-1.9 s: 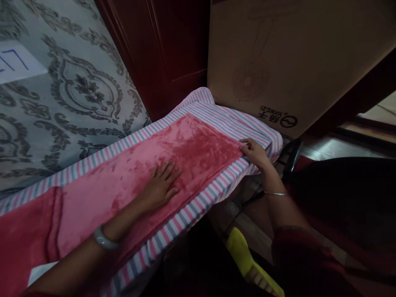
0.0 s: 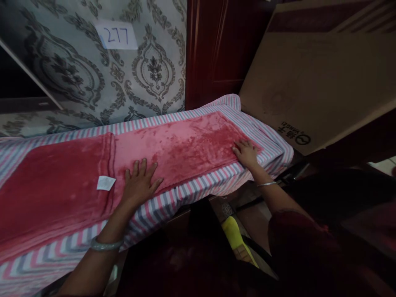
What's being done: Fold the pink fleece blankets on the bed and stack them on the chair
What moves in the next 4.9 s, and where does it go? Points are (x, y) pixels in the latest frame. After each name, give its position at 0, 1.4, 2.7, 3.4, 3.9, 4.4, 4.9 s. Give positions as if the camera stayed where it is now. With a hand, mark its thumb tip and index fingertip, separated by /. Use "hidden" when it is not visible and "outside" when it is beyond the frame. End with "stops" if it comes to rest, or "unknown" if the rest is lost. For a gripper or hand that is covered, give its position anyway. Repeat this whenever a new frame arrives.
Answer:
pink fleece blanket: (130, 167) (130, 167) (130, 167) (154, 158) (156, 157) (157, 156) (156, 154)
left hand: (160, 178)/(155, 164) (149, 165)/(147, 155) unknown
right hand: (231, 149)/(232, 143) (210, 138)/(208, 134) (207, 120)/(208, 117) (221, 120)/(224, 122) unknown

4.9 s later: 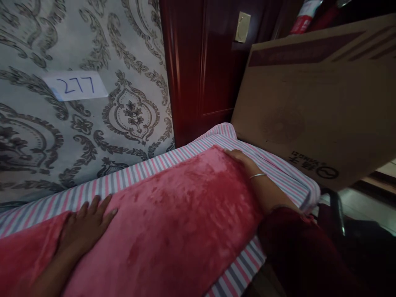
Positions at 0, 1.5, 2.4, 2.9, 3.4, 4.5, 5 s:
pink fleece blanket: (142, 231) (140, 231) outside hidden outside outside outside
left hand: (112, 210)/(107, 197) (170, 275)/(181, 239) (176, 291)/(181, 241) (97, 258)/(115, 244) (109, 235)/(116, 229) (109, 217)/(103, 199) (103, 221)/(100, 205)
right hand: (223, 149)/(227, 156) (246, 170)/(249, 173) (269, 186)/(270, 184) (225, 177)/(222, 174) outside outside outside

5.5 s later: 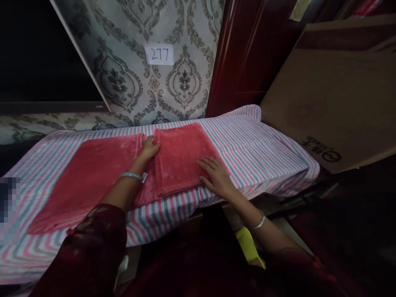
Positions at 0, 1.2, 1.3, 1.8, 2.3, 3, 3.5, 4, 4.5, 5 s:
left hand: (159, 145)/(156, 137) (171, 139)/(163, 134) (171, 138)/(162, 134) (171, 138)/(163, 133) (174, 145)/(171, 138) (174, 142)/(170, 135) (182, 168)/(177, 156) (183, 167)/(178, 154) (190, 183)/(184, 169) (148, 179)/(140, 167)
right hand: (198, 178)/(194, 165) (184, 134)/(185, 131) (184, 134)/(185, 131) (184, 134)/(186, 130) (178, 142)/(175, 137) (205, 140)/(205, 134) (185, 160)/(183, 151) (210, 157)/(210, 149) (194, 175)/(190, 165) (194, 175)/(190, 165)

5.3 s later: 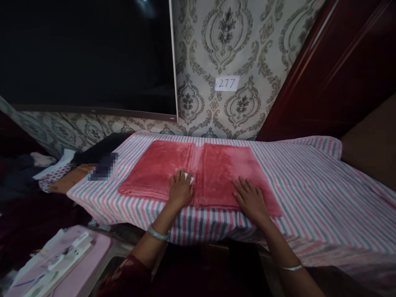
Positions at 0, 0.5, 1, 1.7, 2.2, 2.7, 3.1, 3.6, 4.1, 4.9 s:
left hand: (191, 186)/(189, 173) (182, 195)/(181, 192) (182, 200)/(183, 197) (129, 189)/(127, 179) (173, 189)/(168, 174) (162, 187)/(163, 176) (156, 191)/(154, 177) (155, 188)/(152, 176) (188, 199)/(190, 183) (193, 191)/(194, 178)
right hand: (236, 193)/(232, 182) (195, 160)/(194, 150) (183, 165)/(186, 156) (183, 165)/(187, 157) (167, 161)/(167, 153) (159, 155)/(159, 150) (152, 156)/(151, 150) (155, 153)/(155, 147) (175, 157)/(175, 150) (203, 146)/(202, 140)

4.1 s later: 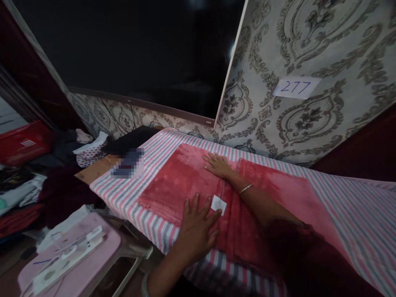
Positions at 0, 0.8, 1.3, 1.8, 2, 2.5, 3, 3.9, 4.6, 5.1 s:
pink fleece blanket: (232, 200) (232, 200) (232, 200) (232, 200) (232, 200) (232, 200) (232, 200) (227, 195) (247, 203) (283, 213)
left hand: (217, 230)/(222, 210) (227, 225)/(230, 206) (256, 253)/(258, 222) (253, 246)/(255, 223) (231, 220)/(226, 199) (217, 218)/(217, 202) (210, 223)/(214, 211) (158, 177)/(155, 172) (196, 150)/(193, 145) (357, 231)/(351, 230)
right hand: (203, 166)/(203, 156) (242, 162)/(240, 152) (237, 170)/(234, 161) (237, 170)/(235, 159) (221, 176)/(218, 165) (219, 185)/(217, 174) (219, 196)/(214, 184) (197, 213)/(196, 196) (200, 197)/(201, 183) (371, 225)/(311, 208)

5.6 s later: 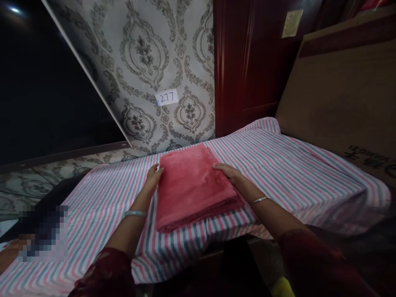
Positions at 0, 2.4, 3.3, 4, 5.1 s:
pink fleece blanket: (193, 185) (177, 193) (155, 202) (157, 202) (172, 200)
left hand: (165, 167)/(163, 164) (139, 194)/(133, 188) (110, 207)/(109, 204) (168, 229)/(175, 212) (146, 233)/(154, 215)
right hand: (213, 167)/(208, 167) (223, 175)/(220, 177) (198, 192)/(198, 189) (186, 169)/(189, 168) (190, 179)/(194, 164)

